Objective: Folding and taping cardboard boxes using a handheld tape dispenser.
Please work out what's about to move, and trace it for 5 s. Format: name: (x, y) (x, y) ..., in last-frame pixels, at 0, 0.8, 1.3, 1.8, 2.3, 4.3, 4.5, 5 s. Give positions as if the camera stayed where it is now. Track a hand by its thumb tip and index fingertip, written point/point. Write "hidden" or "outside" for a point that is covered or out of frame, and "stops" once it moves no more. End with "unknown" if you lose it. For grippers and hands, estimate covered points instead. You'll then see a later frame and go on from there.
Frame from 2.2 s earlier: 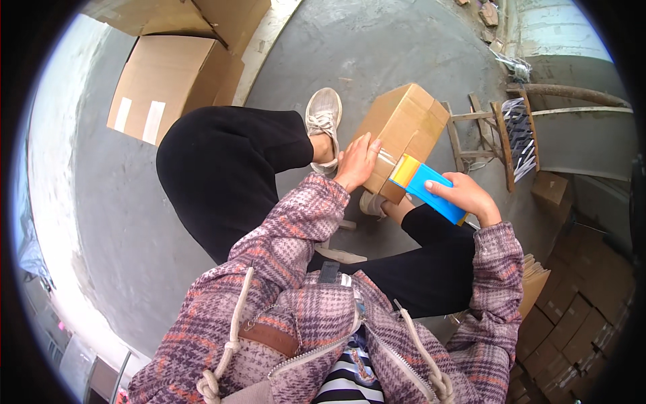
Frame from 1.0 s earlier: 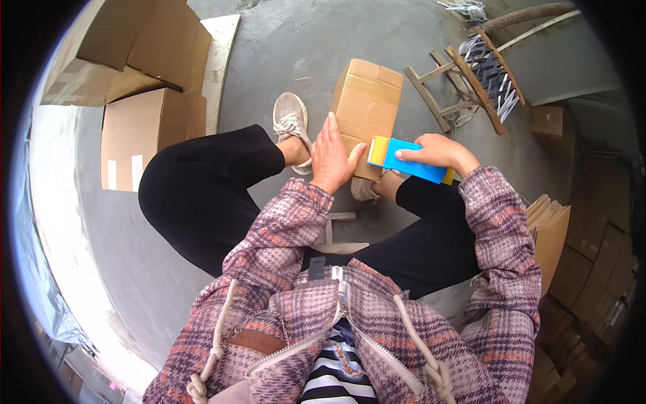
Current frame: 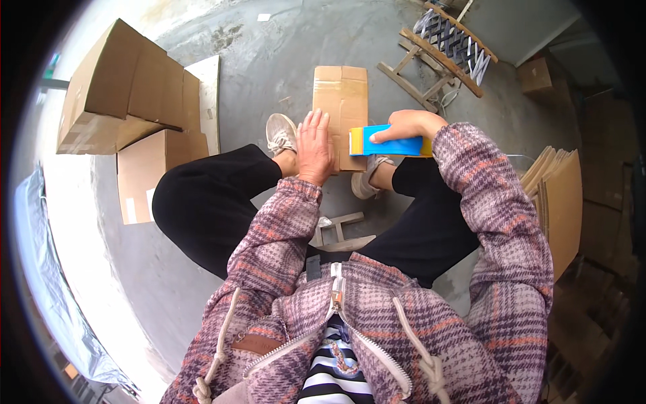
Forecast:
blue, orange and yellow tape dispenser: (390, 141) (390, 142) (389, 141) (388, 142) (393, 143) (387, 152) (424, 153) (401, 158)
left hand: (323, 133)/(317, 115) (330, 167)/(330, 172) (307, 197)/(305, 193) (335, 132)/(326, 110) (347, 130)/(320, 107) (352, 134)/(339, 110) (357, 138)/(339, 110) (360, 145)/(339, 110)
right hand: (373, 144)/(395, 136) (373, 143)/(396, 132) (373, 142)/(396, 133) (373, 143)/(397, 135) (378, 142)/(401, 138) (388, 148)/(396, 151) (421, 150)/(427, 151) (392, 155)/(408, 155)

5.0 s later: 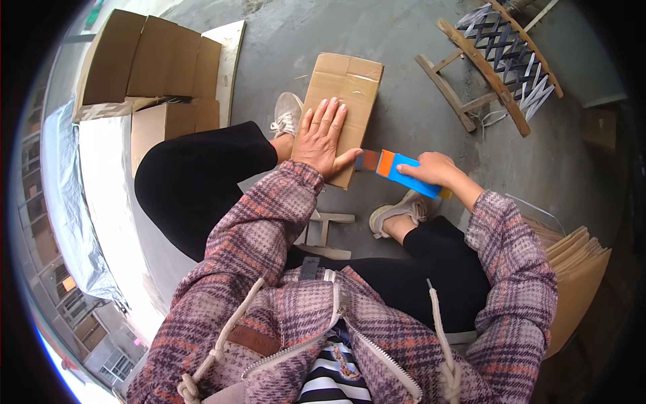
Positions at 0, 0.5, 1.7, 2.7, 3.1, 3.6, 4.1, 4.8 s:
taped brown cardboard box: (341, 113) hidden (327, 117) (346, 119) (346, 119) (353, 130) (353, 118) (334, 110)
blue, orange and yellow tape dispenser: (412, 175) (392, 166) (514, 68) (509, 72) stops
right hand: (400, 170)/(423, 172) (372, 158)/(400, 161) (506, 60)/(523, 82) (389, 119)/(398, 113) (393, 125)/(372, 119) (383, 133)/(376, 134) (400, 74)/(411, 67) (423, 40)/(429, 52)

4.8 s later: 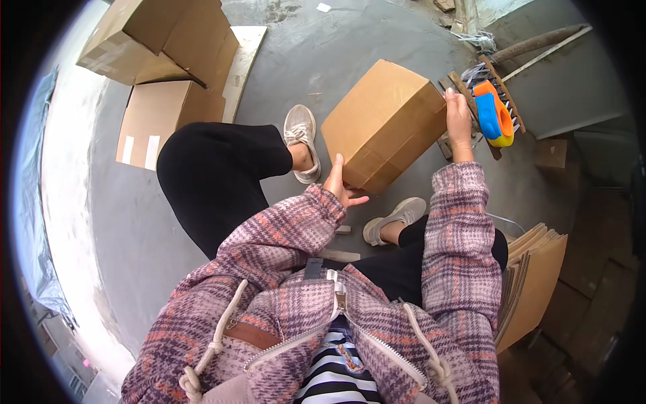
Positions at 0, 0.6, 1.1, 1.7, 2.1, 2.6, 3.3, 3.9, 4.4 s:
taped brown cardboard box: (384, 125) (393, 85) (387, 93) (215, 43) (129, 149) (144, 126) (143, 121) (136, 119) (136, 119)
left hand: (337, 152)/(355, 162) (347, 148)/(330, 125) (353, 152)/(327, 128) (50, 176)/(52, 150) (83, 195)/(84, 192) (100, 169)/(109, 169) (119, 164)/(127, 162) (316, 208)/(327, 180) (328, 207)/(320, 203)
right hand: (448, 87)/(444, 96) (484, 124)/(471, 111) (472, 127)/(462, 117) (444, 98)/(397, 28) (154, 181)/(177, 170) (147, 161)/(169, 149) (156, 157)/(171, 143) (584, 186)/(584, 167) (525, 284)/(532, 281)

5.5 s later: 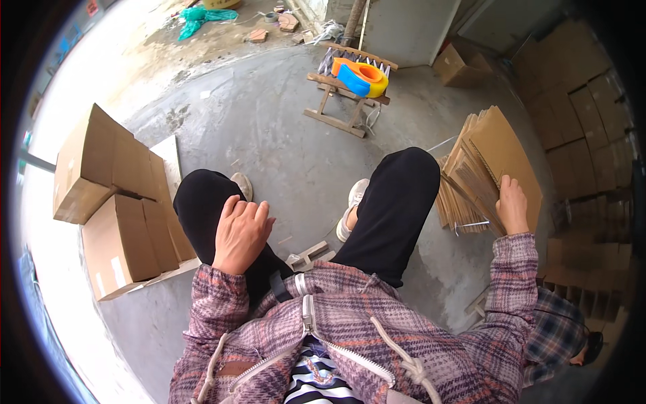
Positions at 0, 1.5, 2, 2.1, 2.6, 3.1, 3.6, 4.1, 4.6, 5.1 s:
untaped brown cardboard box: (507, 167) (265, 195) (269, 189) (268, 188) (277, 170) (273, 170) (287, 161) (278, 158) (279, 151) (279, 149)
left hand: (271, 219)/(266, 208) (239, 161)/(222, 166) (237, 167)/(224, 169) (237, 167)/(223, 168) (245, 173)/(229, 168) (253, 192)/(244, 190) (255, 186)/(254, 186) (257, 177)/(257, 180) (269, 169)/(253, 179) (275, 177)/(254, 181)
right hand: (505, 198)/(505, 185) (275, 180)/(273, 175) (282, 170)/(282, 170) (282, 170)/(281, 166) (282, 135)/(289, 133) (279, 138)/(278, 134) (325, 127)/(337, 122) (317, 134)/(319, 128) (309, 141)/(313, 130) (304, 140)/(303, 117)

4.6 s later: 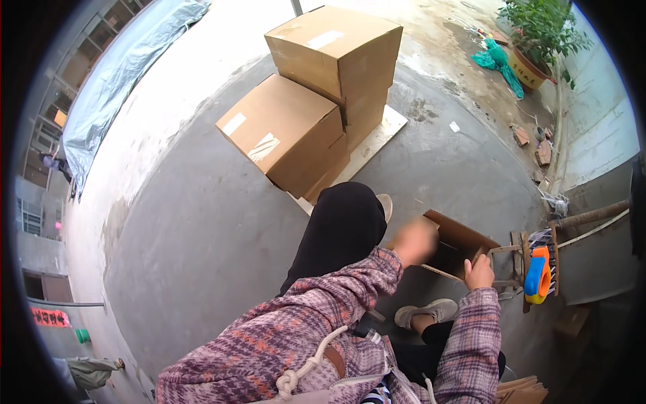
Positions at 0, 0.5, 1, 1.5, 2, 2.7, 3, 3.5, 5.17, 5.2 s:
untaped brown cardboard box: (452, 247) (454, 247) (447, 249) (444, 248) (446, 246) (441, 248) (441, 250) (437, 249) stops
left hand: (433, 246)/(416, 234) (427, 254)/(415, 235) (429, 263)/(412, 237) (409, 266)/(413, 244) (415, 264)/(416, 242) (423, 261)/(417, 243) (428, 260)/(420, 242) (426, 249)/(425, 208) (422, 233)/(422, 209) (422, 233)/(422, 209)
right hand: (468, 264)/(479, 262) (469, 260)/(486, 247) (458, 265)/(479, 250) (459, 264)/(478, 249) (478, 255)/(495, 245) (462, 258)/(466, 255) (461, 256)/(465, 252) (450, 262)/(461, 245) (465, 262)/(480, 256) (465, 262)/(480, 255)

